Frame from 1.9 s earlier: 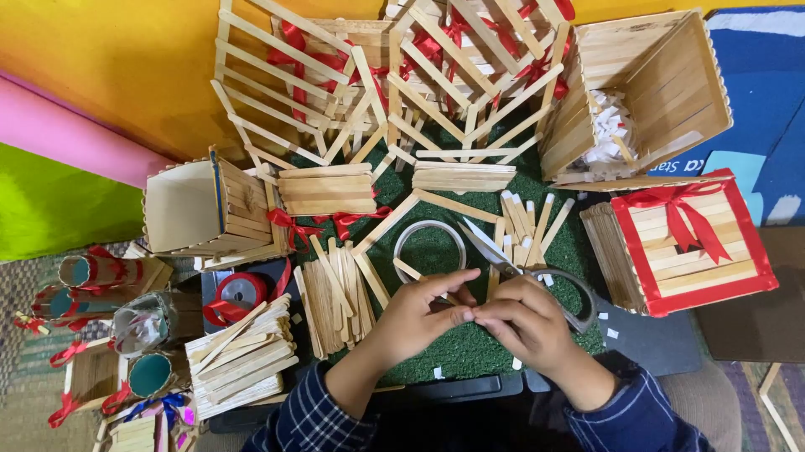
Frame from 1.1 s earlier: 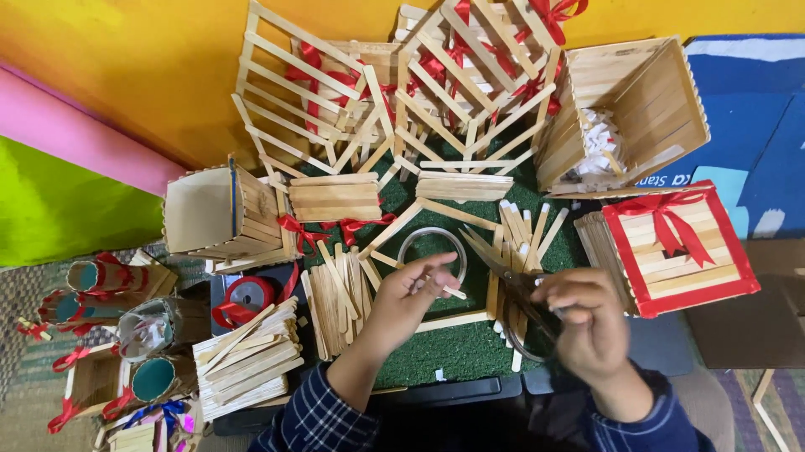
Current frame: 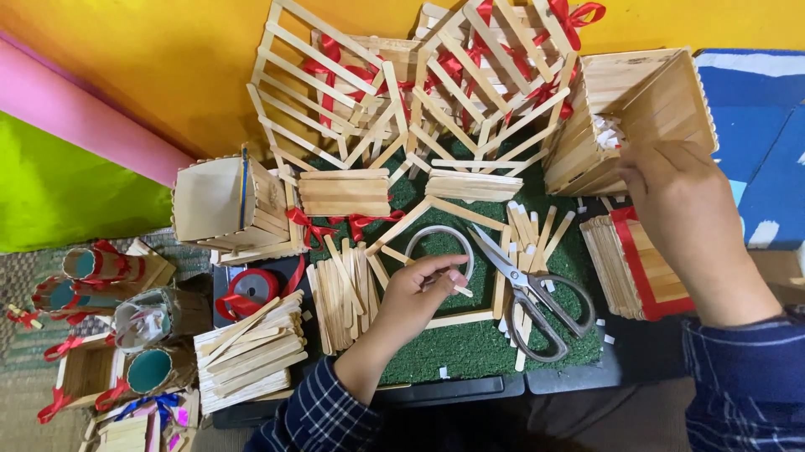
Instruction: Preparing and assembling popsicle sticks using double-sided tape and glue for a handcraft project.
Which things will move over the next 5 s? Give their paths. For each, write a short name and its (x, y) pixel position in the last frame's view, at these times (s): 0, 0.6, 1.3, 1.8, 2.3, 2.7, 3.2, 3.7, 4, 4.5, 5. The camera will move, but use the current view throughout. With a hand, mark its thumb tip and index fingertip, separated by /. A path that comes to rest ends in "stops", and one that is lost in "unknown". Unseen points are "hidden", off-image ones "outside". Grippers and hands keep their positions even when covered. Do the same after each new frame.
metal scissors with gray handles: (521, 280) (521, 280) (521, 280) (521, 280) (521, 280) (521, 280) (519, 283) (543, 298) (522, 278) (516, 262) (502, 273)
white double-sided tape roll: (439, 257) (439, 257) (439, 257) (439, 257) (439, 257) (439, 257) (436, 258) (423, 230) (408, 216) (403, 215) (430, 223)
wooden popsicle stick: (428, 272) (427, 273) (426, 271) (430, 268) (424, 259) (433, 274) (436, 269) (390, 235) (371, 233) (362, 233) (393, 238)
left hand: (456, 277)/(466, 258) (457, 276)/(468, 261) (456, 275)/(467, 260) (449, 274)/(437, 221) (431, 276)/(447, 261) (460, 299)/(451, 281) (450, 290)/(445, 293) (419, 259)/(423, 249) (401, 254)/(406, 247) (391, 251)/(397, 244) (415, 262)/(422, 255)
right hand: (625, 169)/(626, 165) (619, 159)/(621, 156) (678, 132)/(659, 100) (574, 260)/(563, 249) (711, 151)/(740, 131) (587, 276)/(596, 286) (541, 334)/(562, 304) (548, 336)/(570, 312) (517, 302)/(534, 278) (492, 308)/(523, 265) (480, 321)/(513, 269)

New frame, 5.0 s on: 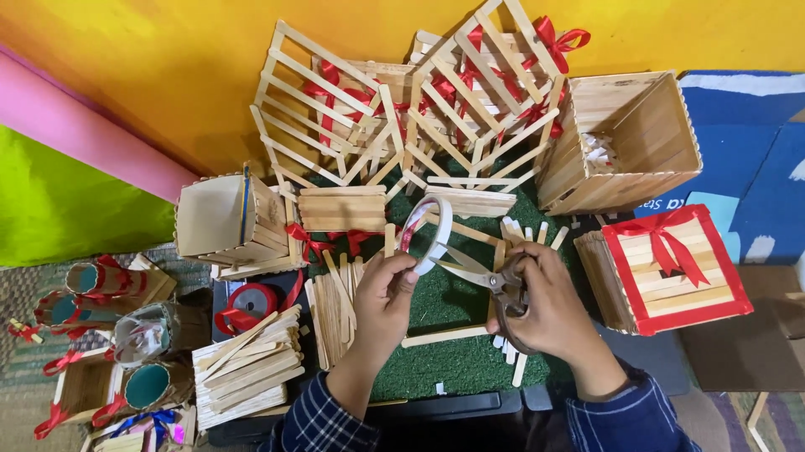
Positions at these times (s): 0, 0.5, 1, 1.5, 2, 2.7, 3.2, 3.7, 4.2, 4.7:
metal scissors with gray handles: (497, 284) (497, 284) (525, 265) (518, 281) (511, 291) (500, 290) (494, 283) (491, 286) (488, 289) (497, 279)
white double-sided tape roll: (425, 235) (419, 233) (426, 239) (444, 262) stops
wooden popsicle stick: (390, 249) (386, 244) (395, 246) (454, 282) (462, 309) (405, 266) (374, 261) stops
left hand: (410, 273)/(417, 266) (409, 269)/(417, 264) (422, 274)/(424, 265) (446, 311)/(473, 301) (454, 324)/(489, 307) (426, 269)/(443, 266) (388, 255)/(403, 255) (397, 257)/(403, 257) stops
right hand: (475, 332)/(508, 280) (480, 326)/(510, 289) (508, 301)/(529, 279) (497, 303)/(502, 276) (495, 309)/(498, 295) (501, 301)/(502, 281) (512, 287)/(523, 278) (512, 289)/(520, 281) (508, 296)/(518, 284) (513, 291)/(525, 282)

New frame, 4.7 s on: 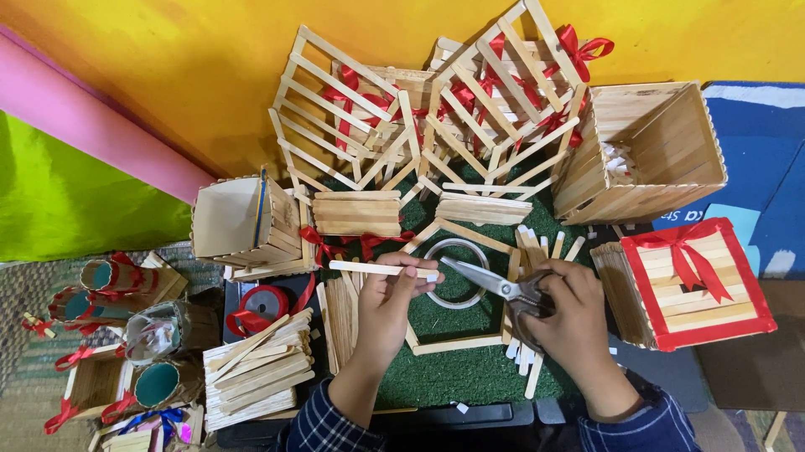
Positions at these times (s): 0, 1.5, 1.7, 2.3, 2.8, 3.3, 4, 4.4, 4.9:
metal scissors with gray handles: (508, 290) (488, 340) (488, 340) (488, 340) (488, 340) (488, 340) (488, 340) (468, 333) (505, 331)
wooden popsicle stick: (384, 270) (446, 297) (448, 300) (450, 303) (451, 300) (448, 299) hidden hidden hidden
left hand: (410, 268)/(414, 266) (478, 311)/(480, 304) (480, 315)/(482, 306) (481, 318)/(483, 308) (479, 317)/(480, 309) (481, 318)/(479, 307) (352, 320)/(350, 311) (354, 314)/(354, 304) (400, 321)/(404, 300)
right hand: (524, 302)/(537, 294) (498, 322)/(501, 313) (499, 320)/(506, 315) (494, 323)/(504, 317) (493, 323)/(492, 312) (487, 327)/(495, 319) (537, 310)/(546, 290) (492, 351)/(518, 316) (523, 349)/(529, 325)

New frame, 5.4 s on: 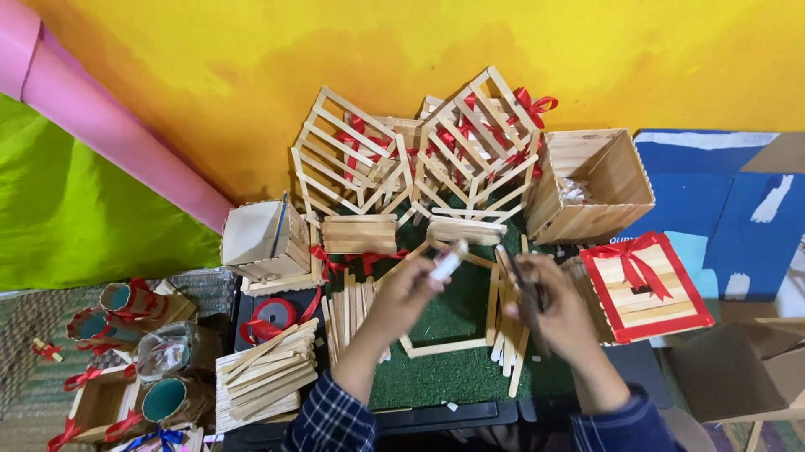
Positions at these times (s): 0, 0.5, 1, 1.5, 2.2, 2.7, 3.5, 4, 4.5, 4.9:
metal scissors with gray handles: (526, 291) (485, 271) (486, 268) (486, 277) (484, 276) (480, 277) (482, 278) (481, 279) (481, 272) (486, 265)
white double-sided tape roll: (445, 264) (417, 242) (420, 244) (418, 242) (413, 239) (415, 241) (400, 243) (412, 249) (411, 250) (424, 275)
left hand: (435, 283)/(437, 276) (408, 269)/(415, 262) (412, 273)/(420, 272) (412, 270)/(418, 267) (408, 268)/(414, 264) (412, 270)/(417, 264) (400, 262)/(404, 263) (413, 268)/(416, 269) (415, 265)/(418, 268) (447, 293)/(444, 286)
right hand: (501, 310)/(517, 290) (476, 326)/(501, 286) (474, 328)/(498, 273) (475, 335)/(494, 284) (475, 337)/(489, 279) (477, 338)/(495, 297) (479, 332)/(489, 285) (479, 340)/(490, 282) (482, 327)/(499, 297) (487, 306)/(513, 269)

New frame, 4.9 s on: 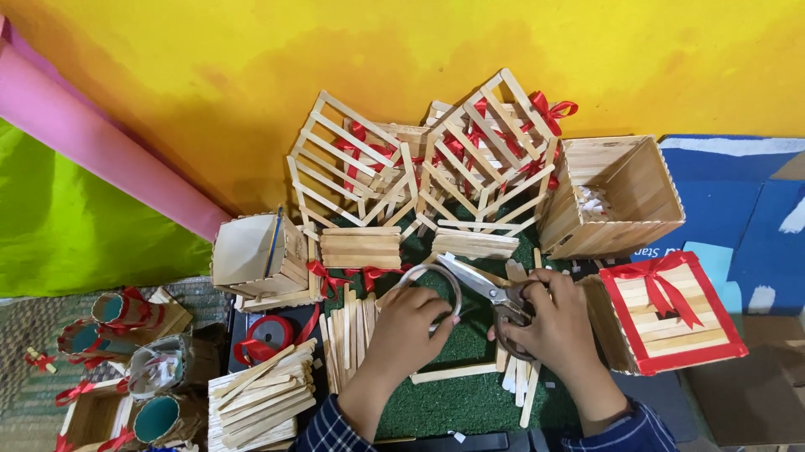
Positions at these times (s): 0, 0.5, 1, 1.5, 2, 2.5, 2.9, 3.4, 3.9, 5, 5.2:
metal scissors with gray handles: (499, 296) (479, 318) (482, 304) (486, 306) (478, 315) (502, 321) stops
wooden popsicle stick: hidden hidden hidden hidden (373, 297) (462, 298) (458, 311) (462, 315) (437, 294) (453, 319) (455, 324)
left hand: (455, 317)/(451, 308) (422, 291)/(425, 287) (392, 287)/(399, 277) (370, 322)/(362, 285) (384, 309)/(363, 277) (459, 301)/(416, 264) (484, 319)/(492, 306) (485, 325)/(495, 308) (454, 305)/(448, 273) (476, 324)/(473, 304) (479, 326)/(478, 309)
right hand: (497, 328)/(526, 290) (491, 344)/(505, 305) (489, 342)/(505, 306) (487, 340)/(504, 296) (487, 340)/(493, 307) (491, 326)/(485, 309) (499, 313)/(491, 305) (499, 315)/(496, 309) (512, 313)/(511, 311) (500, 318)/(501, 323) (500, 317)/(502, 321)

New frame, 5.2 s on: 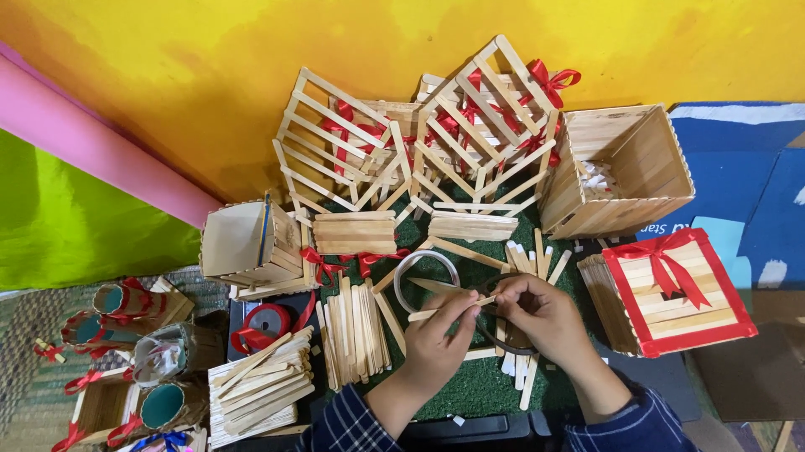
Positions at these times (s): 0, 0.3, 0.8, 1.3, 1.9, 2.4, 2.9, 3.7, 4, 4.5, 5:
metal scissors with gray handles: (482, 305) (482, 305) (476, 298) (473, 291) (532, 292) (506, 286) (501, 297) (492, 289) (480, 306) (474, 312) (462, 314)
white double-sided tape roll: (426, 281) (426, 281) (426, 281) (427, 283) (427, 258) (410, 251) (419, 255) (429, 276) stops
wooden popsicle stick: (452, 309) (452, 313) (406, 287) (410, 284) (385, 271) (359, 273) (369, 278) (372, 277) (374, 276) (409, 293) (422, 307)
left hand: (475, 311)/(473, 294) (476, 315)/(475, 300) (420, 290)/(423, 271) (430, 325)/(430, 305) (421, 295)/(421, 293) (397, 292)/(400, 283) (405, 297)/(408, 286) (425, 295)/(432, 275) (412, 287)/(415, 280) (409, 293)/(411, 288) (436, 314)/(456, 295)
right hand: (499, 300)/(500, 304) (498, 302)/(502, 305) (502, 301)/(499, 283) (484, 323)/(496, 288) (518, 310)/(520, 289) (491, 351)/(506, 283) (491, 352)/(515, 313) (487, 333)/(515, 290) (490, 335)/(504, 293) (479, 357)/(499, 295) (492, 312)/(490, 292)

